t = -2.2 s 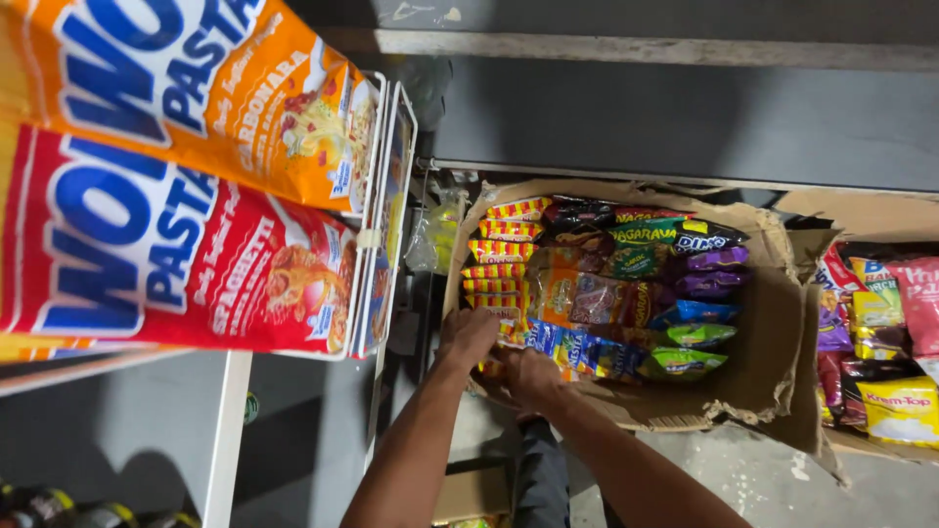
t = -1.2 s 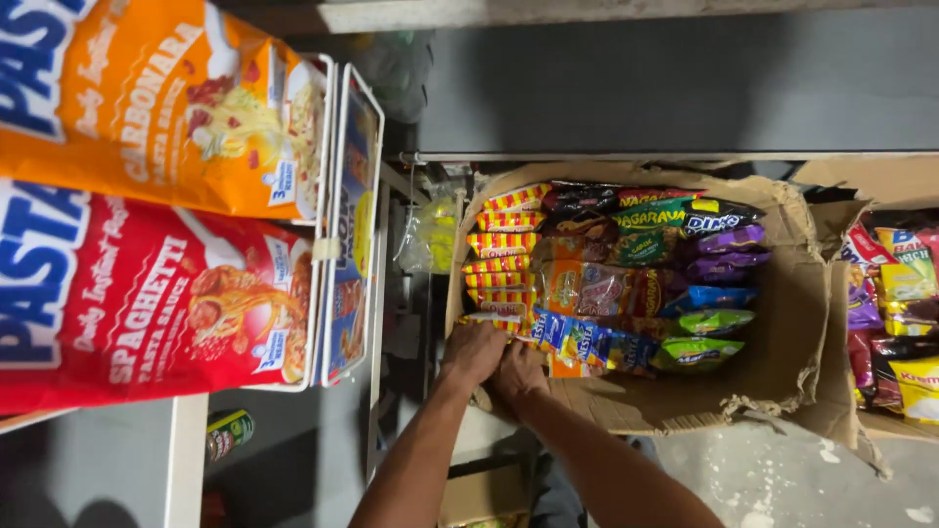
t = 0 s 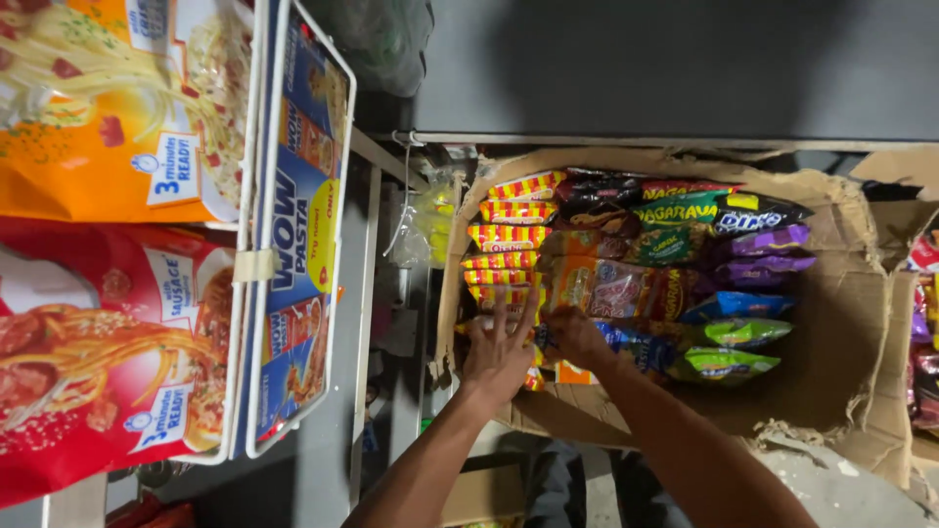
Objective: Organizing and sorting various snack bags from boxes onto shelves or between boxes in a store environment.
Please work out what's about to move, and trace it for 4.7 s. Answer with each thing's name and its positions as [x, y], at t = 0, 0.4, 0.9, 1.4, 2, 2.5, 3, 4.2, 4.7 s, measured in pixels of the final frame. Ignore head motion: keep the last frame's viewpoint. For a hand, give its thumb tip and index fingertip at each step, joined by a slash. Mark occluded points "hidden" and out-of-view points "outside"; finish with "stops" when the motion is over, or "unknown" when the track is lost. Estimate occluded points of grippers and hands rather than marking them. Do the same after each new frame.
red and yellow striped snack bag: [525, 380] [528, 369] [535, 383] [541, 398] [532, 398] stops
red Ding Dong snack bag: hidden hidden hidden hidden hidden hidden hidden outside [829, 319]
left hand: [514, 362]/[516, 356] [518, 361]/[517, 362] [519, 368]/[522, 360] [521, 407]/[550, 369] outside/[680, 479] unknown
right hand: [549, 343]/[546, 331] [537, 319]/[543, 309] [549, 354]/[545, 348] [660, 384]/[650, 385] [714, 493]/[705, 498] outside unknown

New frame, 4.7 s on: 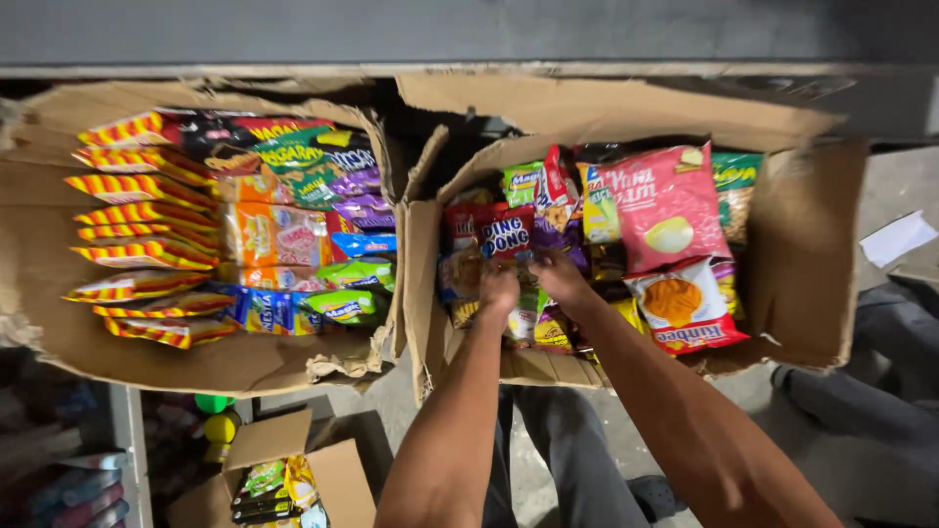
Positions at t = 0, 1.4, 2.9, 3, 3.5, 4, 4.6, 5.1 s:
red Ding Dong snack bag: [506, 249] [537, 480] [307, 339] [322, 333] [365, 343] [381, 342] [379, 334] [335, 328]
left hand: [510, 268]/[510, 262] outside/[492, 486] [278, 367]/[277, 322] [295, 362]/[296, 316] [360, 348]/[359, 337] [366, 338]/[355, 322] [341, 303]/[352, 310] [291, 362]/[300, 352]
right hand: [528, 261]/[524, 249] outside/[543, 470] [285, 361]/[296, 323] [319, 345]/[323, 322] [358, 303]/[348, 287] [362, 314]/[356, 293] [381, 330]/[380, 311] [349, 351]/[369, 367]

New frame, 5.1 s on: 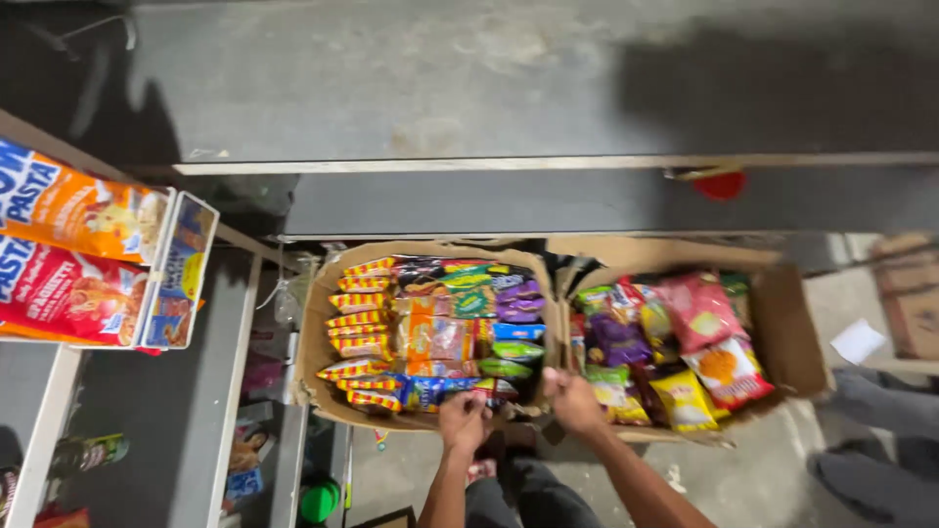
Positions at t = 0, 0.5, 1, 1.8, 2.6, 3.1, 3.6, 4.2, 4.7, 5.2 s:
red Ding Dong snack bag: [491, 392] [481, 411] stops
black and red snack bag: hidden hidden hidden hidden hidden hidden hidden [649, 379] [638, 381] [672, 388]
left hand: [485, 402]/[485, 399] [598, 423]/[606, 368] [704, 504]/[730, 463] [673, 410]/[683, 402] [719, 431]/[719, 427] [637, 415]/[645, 416] [639, 392]/[641, 389] [623, 392]/[623, 389] [618, 375]/[627, 376] [606, 378]/[606, 380]
right hand: [548, 373]/[552, 390] [655, 352]/[557, 352] [740, 412]/[616, 384] [930, 419]/[874, 402] outside/[915, 388] [778, 403]/[755, 385] [711, 382]/[700, 369] [651, 384]/[640, 378] [644, 383]/[637, 385] [698, 379]/[697, 364]

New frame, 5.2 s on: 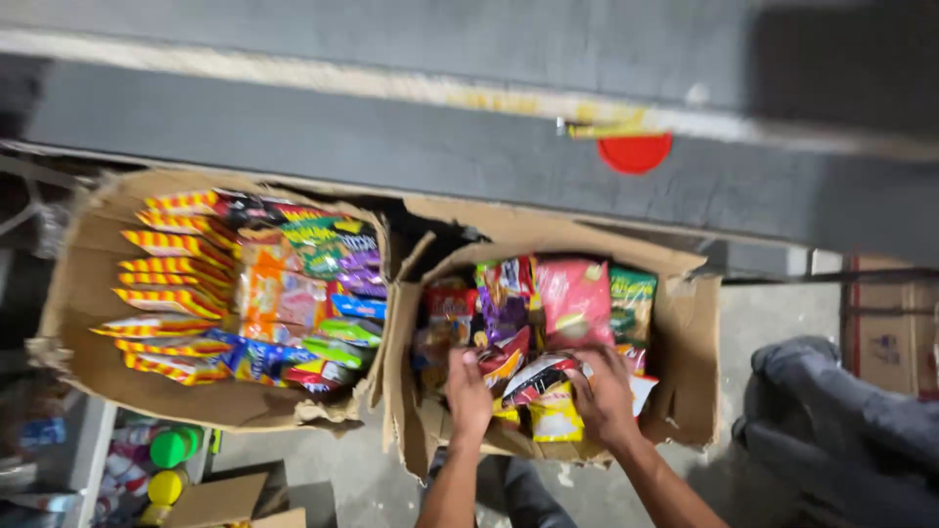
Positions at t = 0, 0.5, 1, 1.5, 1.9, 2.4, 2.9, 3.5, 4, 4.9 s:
black and red snack bag: [537, 378] [573, 378] [481, 437] [345, 401] [296, 340] [280, 289] [256, 265] [245, 247] [267, 218] [267, 218]
maroon and yellow Nova chip bag: [502, 364] [484, 447] [363, 498] [198, 507] [179, 478] [187, 404] [210, 365] [247, 327] [237, 266] [259, 259]
left hand: [472, 351]/[476, 353] [480, 454]/[416, 415] outside/[261, 486] outside/[52, 500] outside/[64, 463] [101, 429]/[84, 382] [141, 360]/[136, 332] [192, 307]/[190, 291] [202, 297]/[184, 270] [218, 339]/[219, 325]
right hand: [571, 372]/[575, 354] [619, 367]/[614, 351] outside/[443, 451] [249, 475]/[264, 419] [227, 381]/[241, 356] [232, 298]/[258, 254] [223, 275]/[224, 247] [209, 256]/[223, 240] [227, 271]/[228, 252] [242, 320]/[243, 308]

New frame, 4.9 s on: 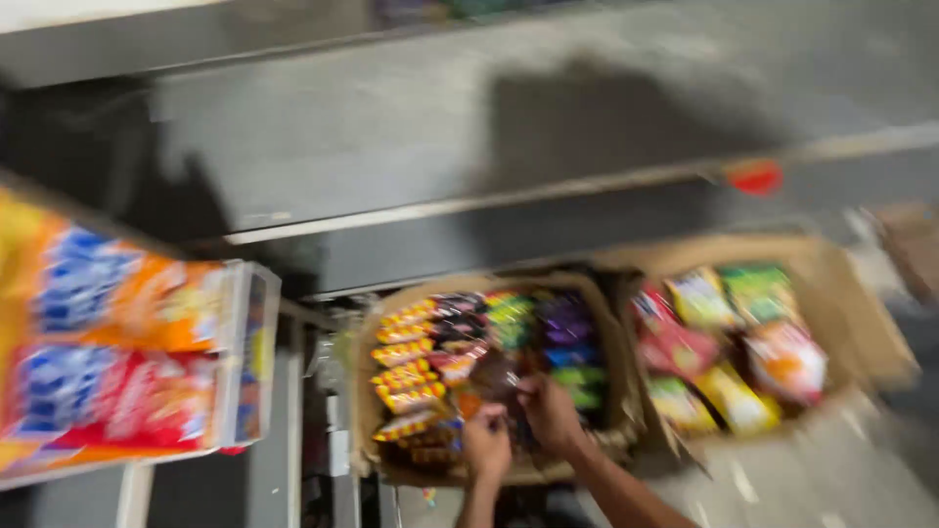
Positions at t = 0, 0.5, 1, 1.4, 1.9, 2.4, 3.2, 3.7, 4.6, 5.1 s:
red and white Rinbee snack bag: [786, 361] [786, 361] [786, 361] [786, 361] [786, 361] [786, 361] [809, 368] [879, 354] outside outside
left hand: [502, 420]/[497, 409] [635, 391]/[635, 397] [717, 414]/[736, 390] [794, 422]/[802, 412] [802, 390]/[804, 400] [812, 394]/[813, 402] [796, 405]/[794, 409] [889, 371]/[857, 368] outside outside
right hand: [527, 395]/[526, 385] [653, 370]/[654, 404] [889, 411]/[870, 438] outside outside [924, 359]/[921, 339] [839, 366]/[830, 347] outside/[930, 346] outside/[849, 503] [766, 504]/[763, 509]

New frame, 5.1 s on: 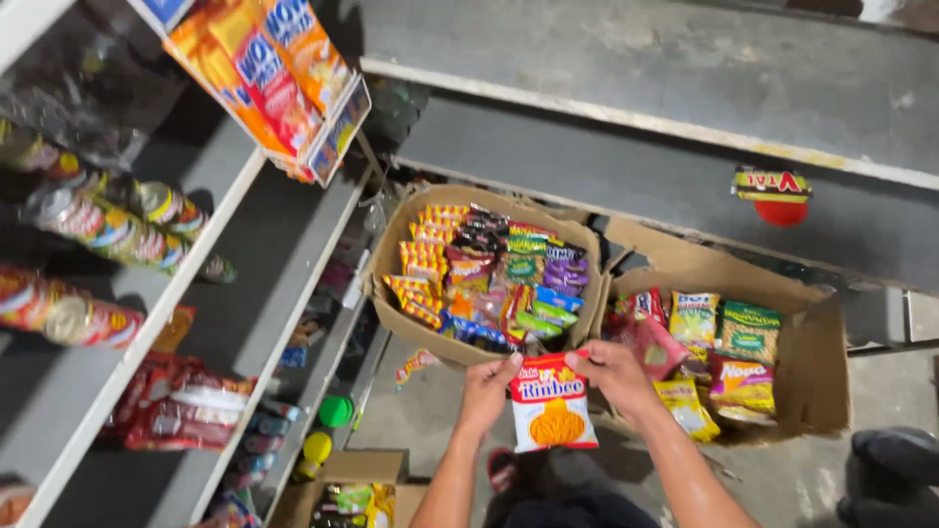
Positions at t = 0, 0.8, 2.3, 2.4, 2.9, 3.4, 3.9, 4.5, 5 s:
red and white Rinbee snack bag: [550, 402] [510, 320] [467, 286] [469, 290] [490, 327] [502, 351] [525, 360] [514, 349] [504, 340]
left hand: [518, 356]/[527, 368] [483, 280]/[490, 299] [450, 294]/[459, 277] [452, 295]/[463, 280] [477, 329]/[477, 321] [485, 353]/[499, 341] [512, 360]/[515, 366] [519, 364]/[517, 366] [498, 315]/[492, 320]
right hand: [570, 355]/[570, 362] [537, 285]/[533, 294] [475, 295]/[471, 281] [479, 299]/[476, 285] [512, 344]/[520, 333] [518, 337]/[512, 322] [520, 335]/[511, 327] [520, 337]/[513, 331] [526, 329]/[524, 333]

